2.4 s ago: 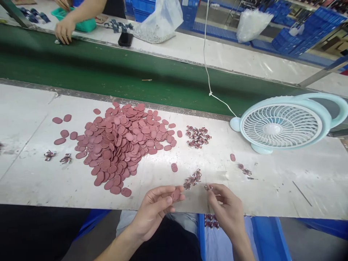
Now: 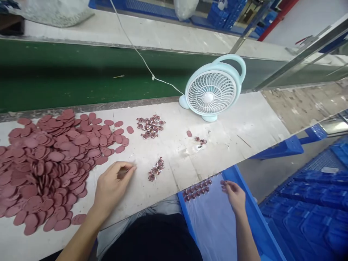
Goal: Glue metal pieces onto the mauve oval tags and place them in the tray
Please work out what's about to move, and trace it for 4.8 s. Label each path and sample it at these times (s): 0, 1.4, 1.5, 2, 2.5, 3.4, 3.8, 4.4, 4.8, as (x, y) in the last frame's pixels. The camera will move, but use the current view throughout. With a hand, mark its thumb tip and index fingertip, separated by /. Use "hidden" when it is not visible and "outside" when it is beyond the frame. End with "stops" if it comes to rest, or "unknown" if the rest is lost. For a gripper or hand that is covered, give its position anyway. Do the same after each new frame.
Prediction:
clear plastic glue bottle: (191, 151) (191, 151) (191, 151) (187, 169) (189, 187) (183, 190) (181, 192) (175, 159) (175, 159)
mauve oval tag: (123, 172) (123, 190) (130, 196) (133, 199) (139, 199) (138, 198) (139, 199) (133, 196) (123, 193)
left hand: (134, 169)/(131, 168) (122, 194)/(125, 178) (129, 201)/(135, 183) (138, 205)/(138, 186) (138, 200)/(142, 190) (138, 199)/(142, 190) (138, 200)/(142, 190) (131, 200)/(133, 191) (121, 196)/(124, 188)
right hand: (225, 180)/(225, 181) (220, 170)/(213, 171) (207, 158)/(192, 157) (180, 167)/(168, 167) (164, 196)/(166, 182) (161, 195)/(162, 183) (162, 196)/(161, 181) (196, 154)/(190, 148) (165, 170)/(163, 163)

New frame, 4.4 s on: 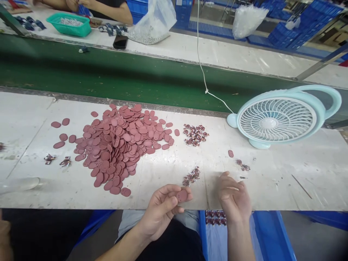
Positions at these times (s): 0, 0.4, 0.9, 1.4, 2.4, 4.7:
mauve oval tag: (182, 195) (171, 188) (171, 190) (184, 193) (186, 201) (236, 214)
small metal ornament: (196, 172) (196, 172) (204, 169) (206, 190) (190, 199) (247, 219)
left hand: (178, 198)/(180, 190) (168, 190)/(170, 183) (168, 190)/(171, 184) (181, 194)/(184, 188) (184, 205)/(182, 200) (170, 163)/(172, 157)
right hand: (241, 179)/(234, 170) (208, 182)/(206, 175) (206, 170)/(200, 168) (206, 186)/(205, 186) (190, 203)/(186, 196) (249, 222)/(245, 213)

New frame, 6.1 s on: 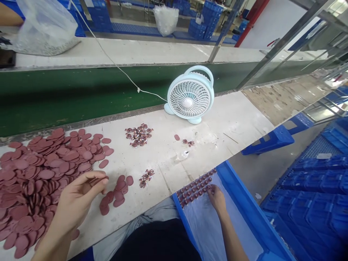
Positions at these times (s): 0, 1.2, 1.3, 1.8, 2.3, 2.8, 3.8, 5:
clear plastic glue bottle: (181, 157) (183, 187) (183, 188) (185, 187) (190, 187) (192, 185) hidden (187, 155)
mauve oval tag: hidden (126, 208) (126, 208) (128, 206) (127, 207) (126, 206) (114, 208) (122, 208)
small metal ornament: hidden (134, 176) (134, 176) (134, 176) (134, 176) (134, 176) (148, 172) (113, 207)
right hand: (210, 185)/(212, 184) (143, 199)/(144, 189) (142, 200)/(143, 189) (141, 200)/(143, 189) (146, 200)/(145, 190) (149, 194)/(147, 186) (154, 173)/(150, 171) (122, 208)/(120, 206)

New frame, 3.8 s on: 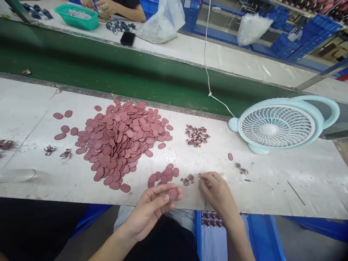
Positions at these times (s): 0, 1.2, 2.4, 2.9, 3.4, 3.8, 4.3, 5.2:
clear plastic glue bottle: hidden (221, 176) (221, 176) (221, 176) (221, 176) (221, 176) (221, 176) (223, 216)
mauve oval tag: (172, 194) (183, 201) (189, 200) (260, 232) (238, 228) (238, 227) hidden hidden
small metal ornament: (203, 178) (187, 198) (193, 198) (268, 238) (241, 230) (240, 229) hidden hidden
mauve oval tag: hidden hidden hidden (147, 176) (154, 179) (162, 181) (179, 199) (187, 201)
left hand: (171, 195)/(176, 186) (180, 206)/(179, 206) (175, 203)/(177, 198) (156, 177)/(154, 175) unknown
right hand: (202, 180)/(198, 176) (186, 201)/(181, 197) (196, 201)/(193, 194) (267, 236)/(264, 232) (238, 226)/(240, 225) (241, 223)/(243, 223) (254, 195)/(236, 188) (208, 211)/(213, 198)

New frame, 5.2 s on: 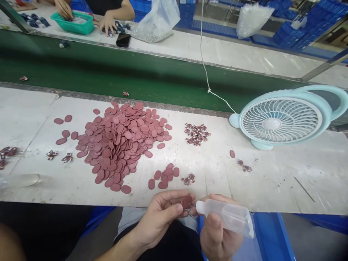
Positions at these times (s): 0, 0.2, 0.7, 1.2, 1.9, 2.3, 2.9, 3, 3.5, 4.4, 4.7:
clear plastic glue bottle: (226, 215) (223, 214) (230, 219) (227, 220) (227, 173) stops
mauve oval tag: (186, 202) (187, 201) (186, 201) (186, 201) (168, 189) (154, 185) (157, 187) (162, 189) (180, 202) (185, 202) (185, 201)
small metal ornament: (126, 94) (126, 94) (126, 94) (126, 94) (126, 94) (126, 94) (161, 139) (163, 176) (184, 200) (191, 202) (190, 200)
left hand: (183, 204)/(188, 192) (184, 205)/(188, 192) (184, 205)/(188, 192) (183, 205)/(187, 192) (164, 190)/(169, 181) (150, 185)/(157, 176) (153, 189)/(158, 178) (158, 191)/(162, 180) (177, 207)/(180, 193) (181, 209)/(181, 211) (182, 207)/(182, 213)
right hand: (208, 212)/(213, 198) (204, 210)/(211, 197) (213, 216)/(215, 199) (206, 216)/(211, 199) (258, 179)/(236, 171) (167, 97)/(169, 97) (170, 143)/(169, 142) (176, 175)/(174, 170) (183, 205)/(180, 199) (188, 208)/(185, 203) (188, 206)/(186, 201)

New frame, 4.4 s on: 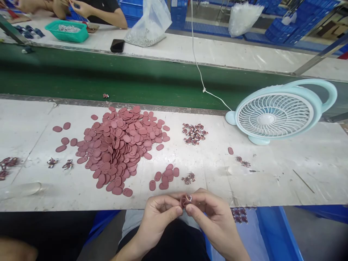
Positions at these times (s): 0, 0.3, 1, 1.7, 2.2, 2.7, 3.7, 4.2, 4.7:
mauve oval tag: (185, 201) (185, 199) (186, 199) (227, 203) (265, 230) hidden hidden hidden hidden
small metal ornament: (188, 199) (188, 197) (189, 196) (241, 205) (273, 235) hidden hidden hidden hidden
mauve oval tag: hidden hidden hidden hidden (169, 170) (169, 179) hidden hidden (172, 188)
small metal ornament: (105, 96) (105, 96) (105, 96) (105, 96) (105, 96) (105, 96) (105, 96) (178, 97) hidden
left hand: (182, 208)/(182, 210) (182, 206)/(183, 211) (184, 206)/(185, 209) (174, 180)/(175, 175) (171, 173)/(170, 166) (172, 176)/(167, 168) unknown
right hand: (188, 206)/(185, 201) (188, 204)/(186, 199) (189, 202)/(186, 196) (236, 208)/(234, 203) (270, 229)/(268, 228) unknown

